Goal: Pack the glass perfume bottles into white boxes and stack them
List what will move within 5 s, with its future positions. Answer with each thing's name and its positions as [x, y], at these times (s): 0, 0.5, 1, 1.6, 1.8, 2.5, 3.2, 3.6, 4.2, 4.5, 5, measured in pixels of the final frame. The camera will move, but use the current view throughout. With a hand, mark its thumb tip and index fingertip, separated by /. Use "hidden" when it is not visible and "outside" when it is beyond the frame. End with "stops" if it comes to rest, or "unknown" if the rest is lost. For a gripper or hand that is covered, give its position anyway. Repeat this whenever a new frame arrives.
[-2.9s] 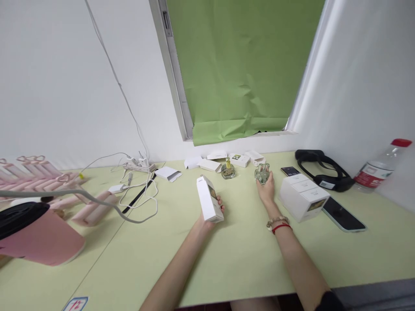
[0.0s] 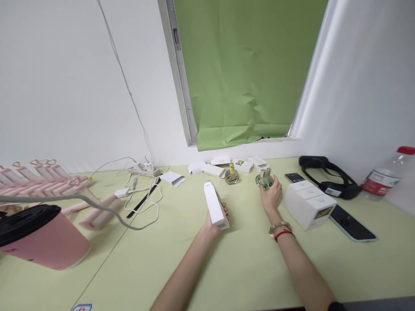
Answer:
right hand: [263, 186]/[275, 176] [268, 186]/[274, 176] [264, 185]/[275, 177] [262, 185]/[273, 181] [261, 185]/[274, 179] [263, 183]/[276, 176] [244, 186]/[245, 175] [237, 188]/[240, 173] [262, 180]/[278, 174] [263, 184]/[278, 176] [256, 181]/[263, 173]

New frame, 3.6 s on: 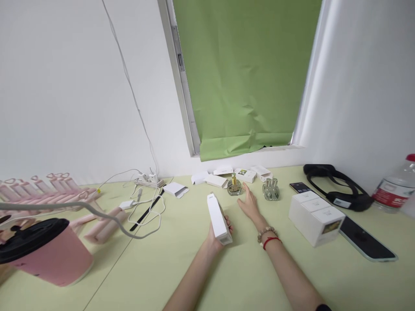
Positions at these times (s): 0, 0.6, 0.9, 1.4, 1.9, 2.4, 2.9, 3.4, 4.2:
white perfume box: [219, 219] [218, 219] [218, 219] [220, 218] [220, 219] [218, 216] [209, 215] [210, 215] [217, 215]
glass perfume bottle with gold sprayer: [234, 186] [234, 186] [234, 186] [234, 186] [234, 186] [235, 186] [239, 186] [239, 189] [253, 197]
left hand: [223, 215]/[225, 218] [223, 215]/[225, 217] [223, 215]/[225, 217] [223, 215]/[226, 218] [224, 215]/[226, 219] [223, 213]/[225, 215] [216, 209]/[217, 212] [214, 209]/[217, 213] [218, 208]/[223, 215]
right hand: [241, 198]/[244, 183] [266, 190]/[282, 184] [267, 194]/[282, 186] [259, 191]/[267, 183] [238, 202]/[242, 185] [236, 200]/[234, 191] [240, 204]/[236, 196] [236, 211]/[235, 197] [251, 202]/[251, 198]

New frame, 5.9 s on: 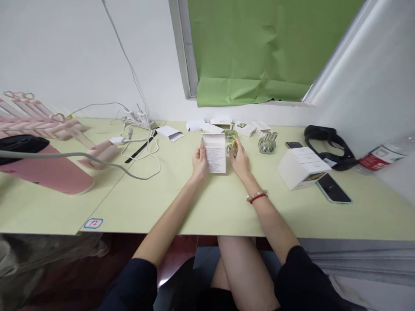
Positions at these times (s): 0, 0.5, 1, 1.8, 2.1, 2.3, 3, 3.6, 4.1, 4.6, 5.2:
white perfume box: [215, 154] [215, 155] [223, 166] [224, 162] [223, 162] [223, 163] [219, 164] [224, 163] [243, 163] stops
glass perfume bottle with gold sprayer: [232, 149] [233, 150] [226, 146] [228, 151] [226, 152] [225, 152] [225, 153] [224, 153] [243, 154] hidden hidden
left hand: [202, 144]/[208, 148] [213, 148]/[205, 145] [223, 157]/[219, 149] [226, 161]/[222, 154] [226, 162]/[221, 155] [220, 161]/[213, 146] [210, 161]/[217, 150] [215, 157]/[219, 149] [234, 162]/[236, 148] [235, 162]/[228, 146] [238, 162]/[234, 146]
right hand: [233, 153]/[235, 138] [233, 150]/[235, 139] [224, 151]/[223, 145] [224, 149]/[222, 147] [227, 148]/[222, 145] [229, 150]/[222, 147] [224, 152]/[218, 151] [236, 147]/[230, 148] [257, 153]/[249, 147] [259, 157]/[250, 155] [257, 159]/[253, 154]

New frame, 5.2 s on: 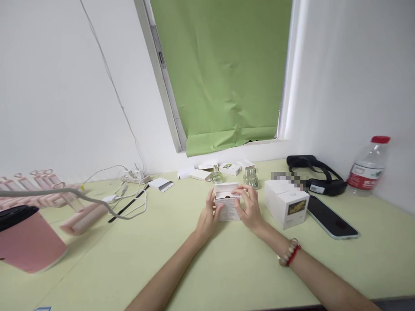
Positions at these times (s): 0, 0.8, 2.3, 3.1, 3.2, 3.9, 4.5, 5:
left hand: [221, 205]/[214, 188] [221, 204]/[224, 194] [221, 206]/[224, 200] [228, 210]/[229, 200] [229, 211]/[229, 200] [220, 203]/[224, 198] [222, 205]/[227, 196] [228, 216]/[231, 221]
right hand: [237, 199]/[232, 193] [233, 203]/[225, 197] [233, 195]/[231, 193] [234, 193]/[230, 193] [234, 193]/[230, 194] [233, 193]/[229, 191] [237, 199]/[242, 210] [229, 217]/[233, 189]

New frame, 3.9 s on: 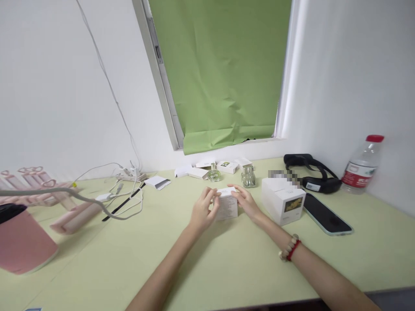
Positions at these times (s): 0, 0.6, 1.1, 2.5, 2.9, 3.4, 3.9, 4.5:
white perfume box: [226, 204] [229, 206] [230, 206] [300, 218] [295, 220] [292, 220] [287, 213] [285, 207]
row of white perfume boxes: [283, 200] [283, 200] [283, 200] [283, 200] [283, 200] [283, 200] [272, 195] [272, 191]
left hand: [217, 200]/[222, 195] [220, 203]/[225, 194] [225, 214]/[228, 218] [224, 215]/[230, 210] stops
right hand: [231, 191]/[227, 189] [235, 197]/[240, 208] [226, 215]/[231, 187] [287, 225]/[312, 199] [277, 210]/[305, 183] [280, 218]/[293, 185] [280, 225]/[285, 189] [275, 220]/[279, 190]

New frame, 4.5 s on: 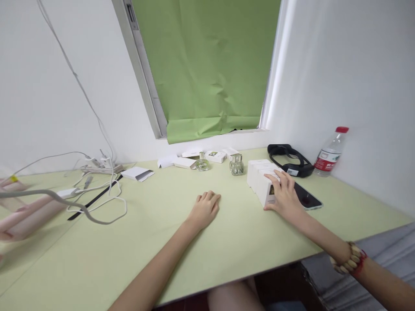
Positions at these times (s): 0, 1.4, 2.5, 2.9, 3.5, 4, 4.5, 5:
white perfume box: [270, 191] [271, 191] [268, 192] [266, 192] [267, 192] [268, 192] [271, 187] [267, 177]
row of white perfume boxes: [261, 176] [261, 176] [259, 176] [260, 173] [261, 173] [261, 174] [262, 173] [258, 167]
right hand: [261, 203]/[265, 176] [257, 172]/[261, 162] [255, 172]/[263, 163] [250, 185]/[246, 180] [254, 188]/[247, 186] [256, 189]/[246, 182] [251, 200]/[245, 204] [249, 194]/[245, 194]

